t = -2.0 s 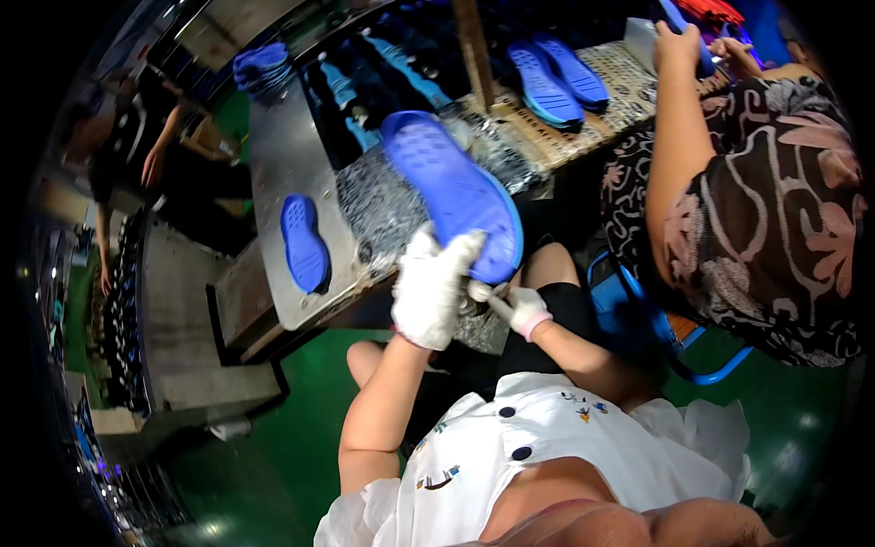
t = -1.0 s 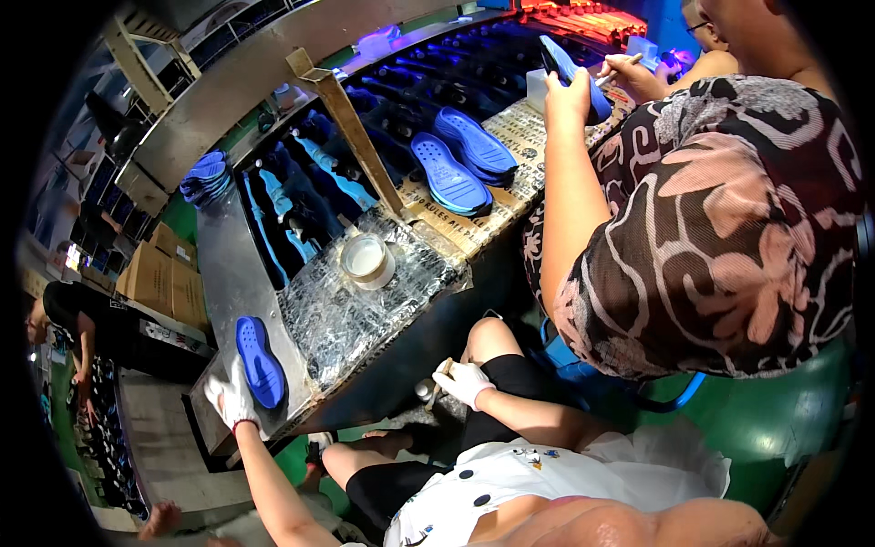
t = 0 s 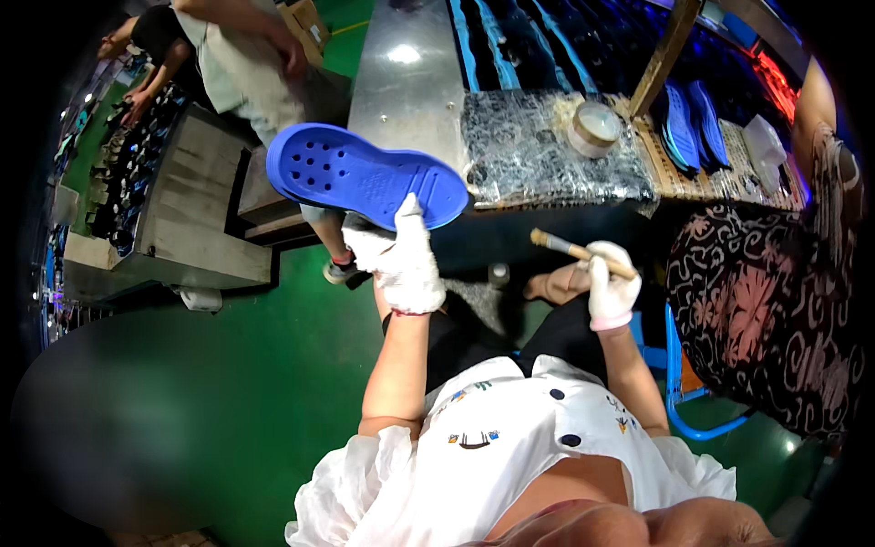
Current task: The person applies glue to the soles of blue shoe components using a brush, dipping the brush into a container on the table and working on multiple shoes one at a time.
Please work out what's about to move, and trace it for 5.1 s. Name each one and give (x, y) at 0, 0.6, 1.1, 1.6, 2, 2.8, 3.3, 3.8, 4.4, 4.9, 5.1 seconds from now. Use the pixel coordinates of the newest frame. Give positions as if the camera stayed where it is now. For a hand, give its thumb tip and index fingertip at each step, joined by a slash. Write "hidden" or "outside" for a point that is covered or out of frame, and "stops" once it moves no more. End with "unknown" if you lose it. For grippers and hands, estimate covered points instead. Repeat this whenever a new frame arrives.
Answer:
blue shoe sole: (366, 176) (415, 188) (416, 189) (415, 193) (385, 175) (494, 180) (682, 126) (689, 132) stops
blue shoe sole: hidden hidden hidden hidden hidden hidden hidden outside (437, 84) (471, 142) (472, 186)
blue shoe sole: hidden hidden hidden hidden hidden hidden hidden (427, 3) (391, 104) (398, 107) (398, 107)
wooden glue brush: (584, 254) (574, 256) (568, 274) (577, 271) (583, 262) (579, 261) (542, 289) stops
left hand: (406, 197)/(368, 193) (466, 217)/(420, 216) (470, 216)/(427, 211) (471, 219)/(421, 207) (398, 189)/(392, 186) (512, 215)/(489, 193) (687, 145)/(670, 151) (485, 147)/(484, 164) (469, 139)/(440, 110) (461, 201)/(452, 198) (421, 219)/(419, 212)
right hand: (589, 258)/(586, 247) (573, 262)/(577, 249) (566, 277)/(570, 265) (572, 274)/(575, 267) (590, 264)/(589, 258) (568, 289)/(570, 269) (542, 291)/(540, 277) (533, 289)/(532, 283) stops

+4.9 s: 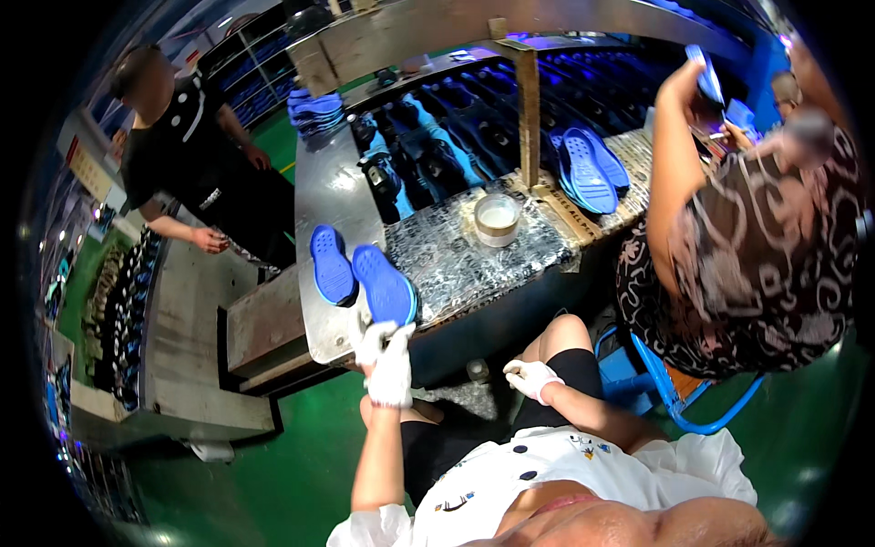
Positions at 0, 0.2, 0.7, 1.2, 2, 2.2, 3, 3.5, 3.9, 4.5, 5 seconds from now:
blue shoe sole: (384, 286) (394, 323) (351, 341) (361, 340) (368, 337) (364, 335) (488, 256) (593, 160) stops
blue shoe sole: (331, 264) (331, 264) (331, 264) (331, 264) (331, 264) (331, 264) (331, 264) (331, 264) (331, 264) (287, 308) (329, 343)
wooden glue brush: (513, 372) (506, 373) (544, 340) (510, 358) (513, 368) (512, 368) (519, 360) (526, 356) (506, 364) (525, 359) (523, 335)
left hand: (403, 329)/(395, 329) (373, 356)/(371, 349) (405, 346)/(382, 344) (426, 353)/(390, 340) (431, 351)/(394, 351) (422, 352)/(387, 353) (501, 285)/(495, 281) (588, 176)/(580, 175) (314, 266)/(279, 271) (277, 324)/(286, 331) (370, 345)/(343, 356)
right hand: (507, 376)/(506, 371) (502, 377)/(501, 370) (553, 342)/(546, 335) (516, 359)/(507, 355) (510, 370)/(506, 368) (512, 366)/(505, 365) (511, 363)/(510, 363) (516, 358)/(514, 358) (507, 357)/(510, 359) (512, 360)/(516, 361) (531, 337)/(527, 329)

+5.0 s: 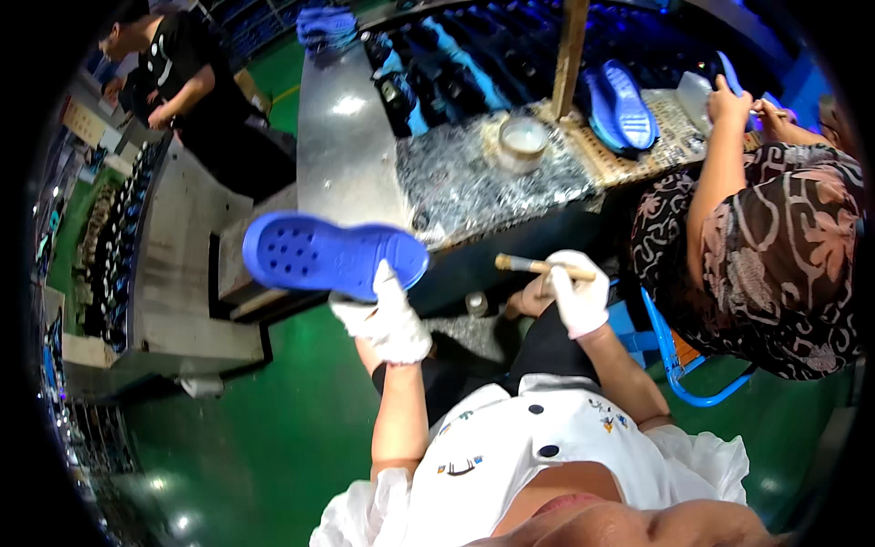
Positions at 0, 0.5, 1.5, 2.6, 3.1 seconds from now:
blue shoe sole: (335, 256) (358, 258) (373, 251) (620, 114) (622, 108)
wooden glue brush: (544, 268) (518, 290) (533, 303) (578, 301) (607, 232)
left hand: (380, 261)/(348, 273) (416, 271)/(375, 277) (433, 271)/(380, 265) (620, 128)/(608, 139) (486, 239)/(478, 240)
right hand: (552, 271)/(548, 262) (527, 294)/(524, 283) (536, 303)/(529, 295) (576, 311)/(581, 302) (607, 255)/(613, 236)

